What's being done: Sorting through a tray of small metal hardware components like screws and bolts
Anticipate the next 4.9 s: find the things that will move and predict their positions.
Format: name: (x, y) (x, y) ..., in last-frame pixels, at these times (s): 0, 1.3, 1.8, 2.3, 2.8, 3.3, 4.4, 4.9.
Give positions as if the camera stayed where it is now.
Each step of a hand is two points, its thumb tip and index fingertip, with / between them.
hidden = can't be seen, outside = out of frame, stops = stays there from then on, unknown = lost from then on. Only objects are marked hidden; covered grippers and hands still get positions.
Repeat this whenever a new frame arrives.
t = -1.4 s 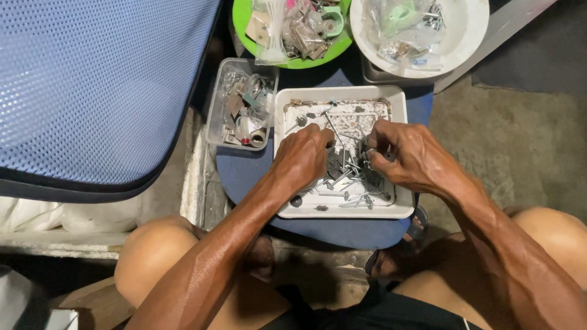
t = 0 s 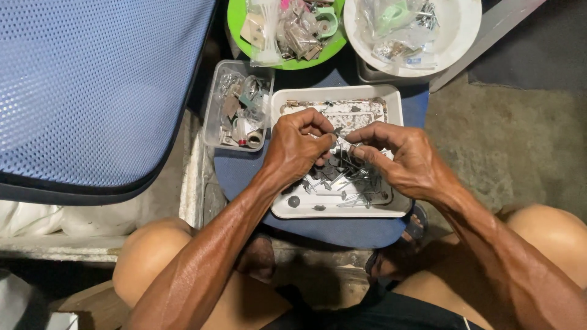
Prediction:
left hand: (331, 140)/(333, 132) (317, 146)/(325, 144) (326, 138)/(331, 140) (329, 137)/(334, 135) (343, 144)/(348, 143) (329, 175)/(333, 165) (326, 156)/(330, 152) (327, 141)/(332, 135)
right hand: (358, 149)/(349, 136) (367, 196)/(350, 174) (359, 149)/(362, 147) (358, 155)/(353, 148) (353, 151)/(356, 146) (366, 185)/(352, 177) (364, 157)/(367, 153) (362, 156)/(355, 142)

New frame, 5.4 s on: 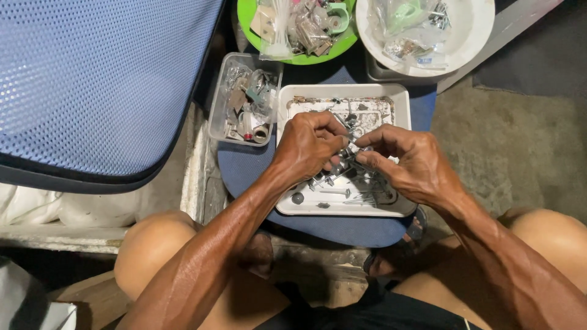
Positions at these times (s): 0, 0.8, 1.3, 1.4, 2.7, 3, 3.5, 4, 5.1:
silver roofing nail: hidden hidden hidden hidden hidden hidden (352, 156) (354, 140) (360, 147)
left hand: (340, 142)/(346, 139) (325, 131)/(326, 131) (309, 145)/(315, 144) (310, 142)/(315, 143) (344, 138)/(352, 135) (327, 146)/(333, 146) (329, 140)/(326, 140) (329, 135)/(328, 137) (354, 147)/(359, 149)
right hand: (362, 155)/(357, 145) (352, 165)/(348, 155) (359, 153)/(356, 147) (360, 152)/(355, 147) (365, 138)/(363, 128) (365, 157)/(361, 153) (359, 163)/(360, 156) (367, 154)/(367, 150) (368, 147)/(368, 151)

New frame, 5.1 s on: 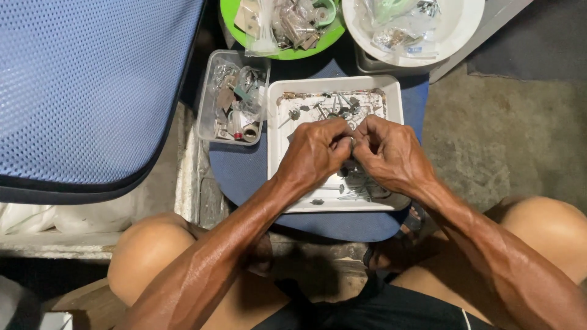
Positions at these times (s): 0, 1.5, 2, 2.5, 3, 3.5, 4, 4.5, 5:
silver roofing nail: hidden hidden (354, 138) (343, 138) (343, 136) (342, 135) (350, 137) hidden hidden
left hand: (347, 141)/(352, 143) (329, 151)/(332, 147) (338, 147)/(338, 147) (328, 129)/(334, 123) (327, 131)/(335, 128) (330, 131)/(337, 130) (341, 135)/(353, 130) (321, 153)/(320, 153) (323, 137)/(326, 140)
right hand: (361, 141)/(361, 145) (373, 170)/(363, 165) (371, 152)/(367, 148) (360, 149)/(349, 142) (358, 148)/(349, 146) (356, 145)/(351, 146) (355, 137)/(351, 129) (374, 158)/(369, 152) (370, 152)/(363, 148)

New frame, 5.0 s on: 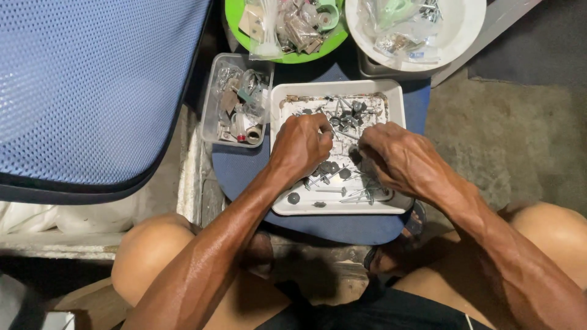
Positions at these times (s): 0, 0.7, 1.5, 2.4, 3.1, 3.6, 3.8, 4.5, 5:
silver roofing nail: hidden hidden hidden hidden (357, 157) (354, 155) (354, 150) (359, 144) (371, 132)
dark rubber washer: hidden hidden hidden hidden hidden (346, 145) (347, 141) (359, 144) (371, 132)
left hand: (326, 139)/(329, 143) (337, 137)/(345, 129) (344, 129)/(352, 123) (316, 157)/(319, 152) (328, 148)/(337, 141) (338, 151)/(345, 147) (342, 146)/(346, 138) (352, 146)/(361, 141) (361, 134)/(368, 125)
right hand: (372, 155)/(366, 151) (361, 151)/(365, 150) (352, 150)/(346, 118) (385, 177)/(380, 172) (364, 168)/(367, 165) (364, 165)/(367, 163) (365, 159)/(369, 161) (367, 147)/(368, 149) (372, 138)/(369, 123)

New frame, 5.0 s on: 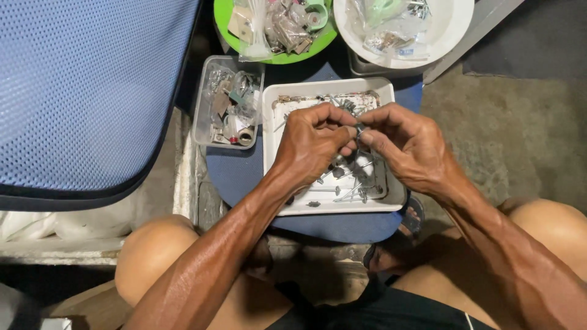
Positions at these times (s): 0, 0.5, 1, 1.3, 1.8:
left hand: (349, 133)/(356, 124) (304, 137)/(307, 140) (305, 145)/(306, 143) (337, 129)/(337, 123) (334, 134)/(337, 126)
right hand: (361, 137)/(357, 122) (367, 153)/(363, 145) (373, 189)/(355, 188) (381, 187)/(370, 177) (365, 150)/(365, 155)

